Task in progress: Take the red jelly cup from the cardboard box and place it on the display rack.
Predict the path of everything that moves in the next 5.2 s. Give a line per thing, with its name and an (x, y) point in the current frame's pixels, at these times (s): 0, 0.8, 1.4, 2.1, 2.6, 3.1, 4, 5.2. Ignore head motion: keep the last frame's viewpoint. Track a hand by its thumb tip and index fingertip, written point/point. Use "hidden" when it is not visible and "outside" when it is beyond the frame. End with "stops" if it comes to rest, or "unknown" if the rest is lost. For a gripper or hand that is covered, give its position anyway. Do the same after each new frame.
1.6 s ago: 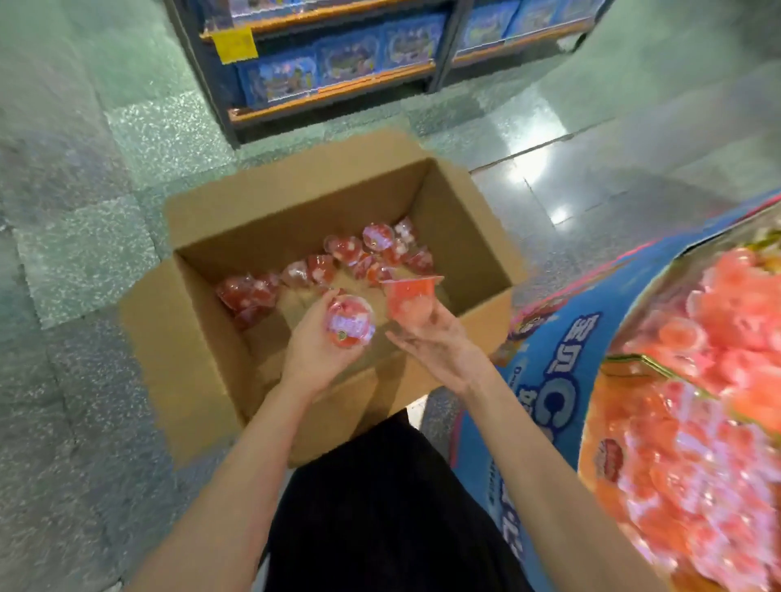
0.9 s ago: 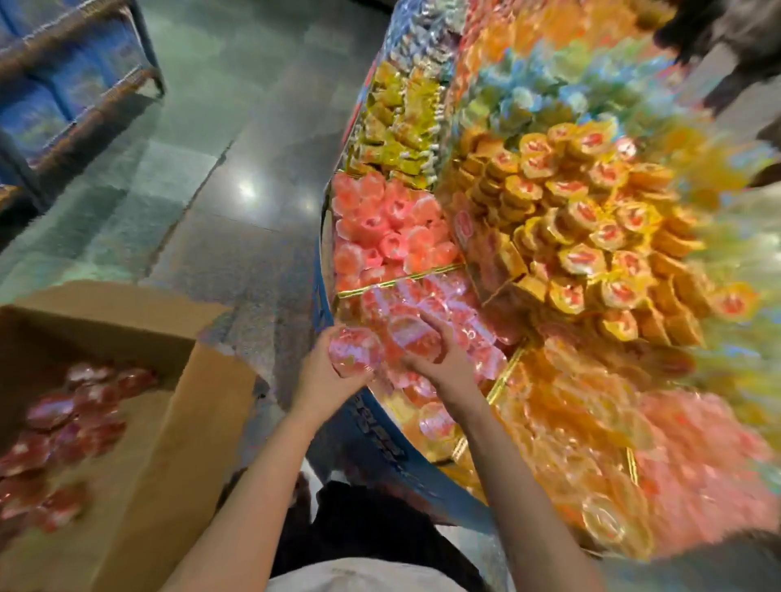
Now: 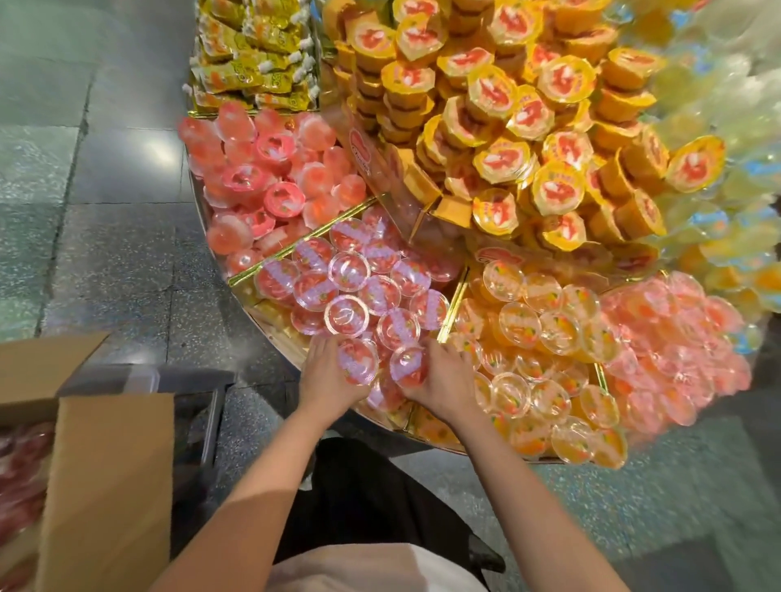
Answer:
red jelly cup: (409, 365) (404, 368) (395, 395) stops
red jelly cup: outside outside outside outside outside outside hidden (39, 529)
left hand: (373, 386)/(348, 338) (397, 385)/(349, 350) (369, 353)/(349, 352) (353, 350)/(343, 345) (214, 416)/(215, 408) outside outside outside
right hand: (394, 383)/(419, 347) (394, 388)/(423, 353) (377, 417)/(417, 369) (387, 351)/(401, 348) (232, 363)/(239, 349) outside outside (44, 544)/(30, 536)

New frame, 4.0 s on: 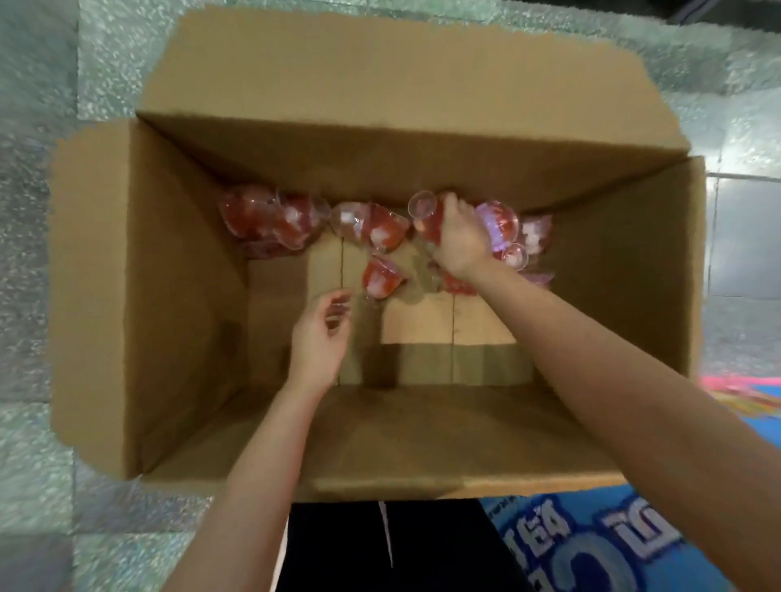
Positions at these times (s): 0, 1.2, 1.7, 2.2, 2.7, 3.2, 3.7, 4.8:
red jelly cup: (432, 220) (363, 324) (381, 334) outside hidden outside outside outside
red jelly cup: hidden (436, 300) (441, 348) outside outside outside outside outside
left hand: (348, 313)/(350, 289) (386, 355)/(355, 299) (405, 368)/(374, 316) outside/(767, 485) outside outside outside outside
right hand: (424, 241)/(444, 208) (424, 312)/(431, 289) (440, 329)/(442, 329) outside outside outside outside outside

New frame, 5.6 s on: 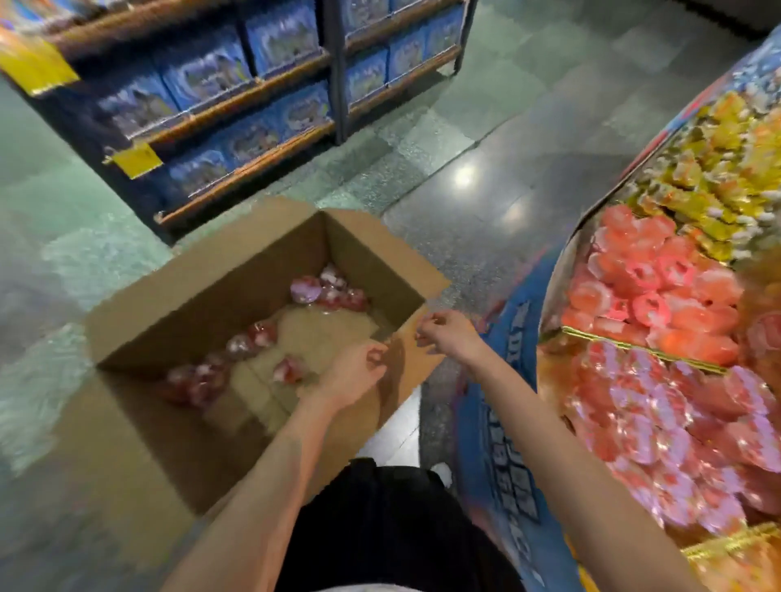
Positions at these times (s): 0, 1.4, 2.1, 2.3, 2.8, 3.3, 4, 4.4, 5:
red jelly cup: (288, 370) (262, 389) (228, 407) (227, 404) (253, 364) (475, 340) (582, 370) (641, 401) outside
red jelly cup: (262, 333) (262, 333) (257, 335) (270, 340) (308, 331) (535, 371) hidden hidden hidden
left hand: (379, 371)/(383, 355) (250, 397)/(231, 394) (232, 408)/(216, 403) (233, 407)/(218, 401) (259, 364)/(251, 363) (469, 343)/(462, 330) (560, 375)/(546, 358) (610, 401)/(598, 381) (663, 456)/(645, 421)
right hand: (418, 327)/(415, 328) (267, 384)/(273, 387) (244, 344)/(253, 340) (259, 348)/(267, 342) (297, 360)/(304, 321) (505, 379)/(540, 357) (584, 394)/(612, 407) (593, 417)/(653, 391) (713, 478)/(763, 484)

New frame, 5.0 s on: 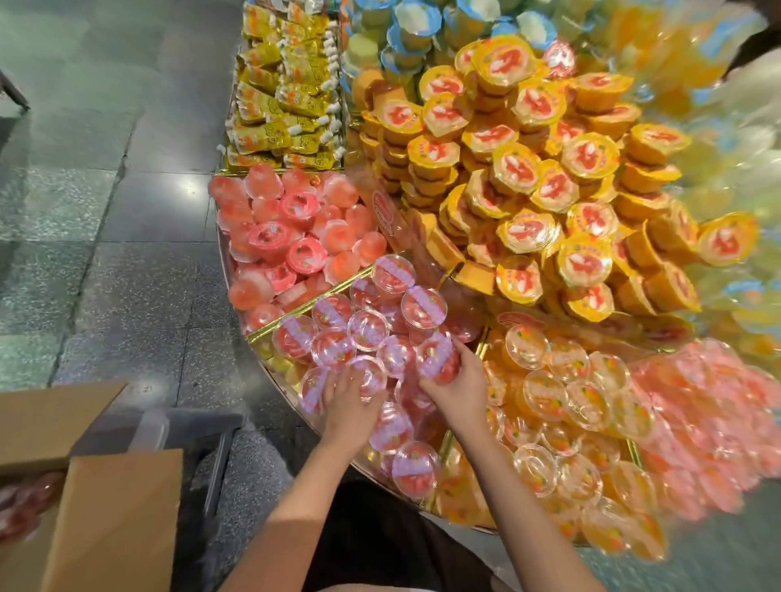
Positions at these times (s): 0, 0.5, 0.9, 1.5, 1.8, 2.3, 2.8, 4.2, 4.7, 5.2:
red jelly cup: (437, 359) (450, 331) stops
red jelly cup: (98, 562) (98, 562) (98, 562) (98, 562) (98, 562) (98, 562) (101, 568) outside outside outside
left hand: (382, 384)/(362, 360) (383, 411)/(365, 370) (353, 392)/(359, 370) (117, 524)/(131, 492) outside outside outside outside outside outside
right hand: (416, 372)/(448, 339) (431, 338)/(476, 317) (422, 356)/(456, 325) (153, 442)/(153, 428) outside (47, 585)/(48, 564) (105, 564)/(84, 566) outside outside outside

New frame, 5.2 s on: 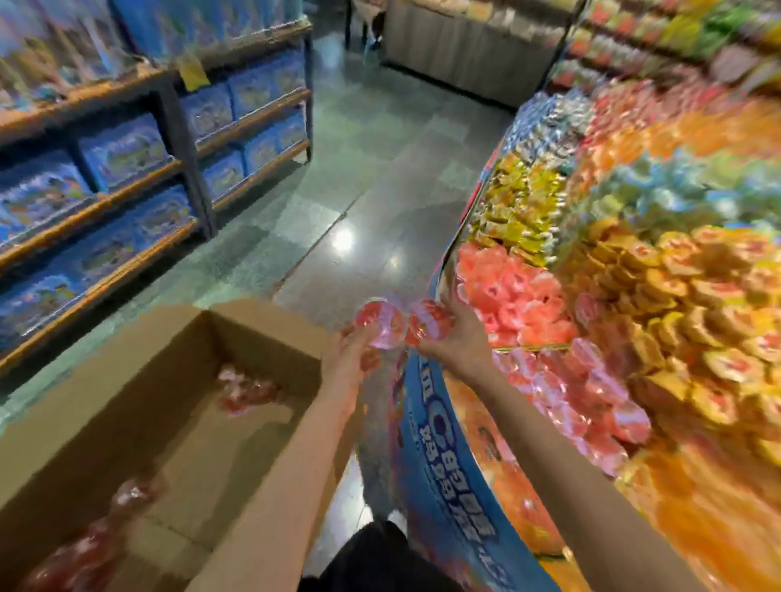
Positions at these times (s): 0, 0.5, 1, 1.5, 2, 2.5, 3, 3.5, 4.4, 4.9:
red jelly cup: (379, 323) (533, 371) (519, 355) (531, 356) (568, 393) (591, 380) (588, 379) hidden hidden hidden
red jelly cup: (427, 323) (582, 392) (553, 357) stops
left hand: (381, 323)/(367, 327) (529, 373)/(518, 368) (512, 356)/(504, 355) (523, 356)/(509, 348) (562, 397)/(552, 391) (537, 412)/(534, 388) (523, 402)/(529, 387) (428, 418)/(427, 406) outside outside
right hand: (417, 346)/(428, 309) (561, 408)/(604, 380) (546, 368)/(568, 338) (554, 371)/(570, 330) (558, 411)/(576, 374) (569, 394)/(592, 361) (569, 380)/(576, 366) (450, 359)/(442, 347) (134, 541)/(122, 514) (68, 549)/(81, 544)

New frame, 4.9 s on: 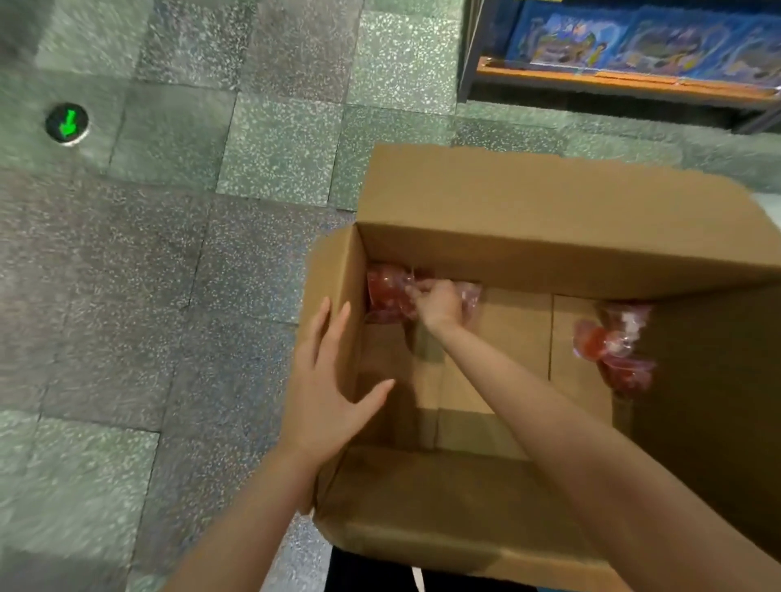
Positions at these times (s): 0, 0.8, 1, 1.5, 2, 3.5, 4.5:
red jelly cup: (390, 288) (398, 384) (386, 384) (382, 379) (391, 401) hidden hidden
red jelly cup: (421, 305) (421, 305) (421, 305) (417, 307) (482, 370) outside outside
left hand: (393, 378)/(345, 299) (416, 414)/(376, 332) (389, 404)/(366, 342) (372, 402)/(361, 337) (395, 419)/(369, 356) outside outside
right hand: (408, 288)/(411, 291) (426, 374)/(427, 392) (424, 364)/(405, 366) (414, 326)/(420, 287) (492, 367)/(497, 359) outside outside

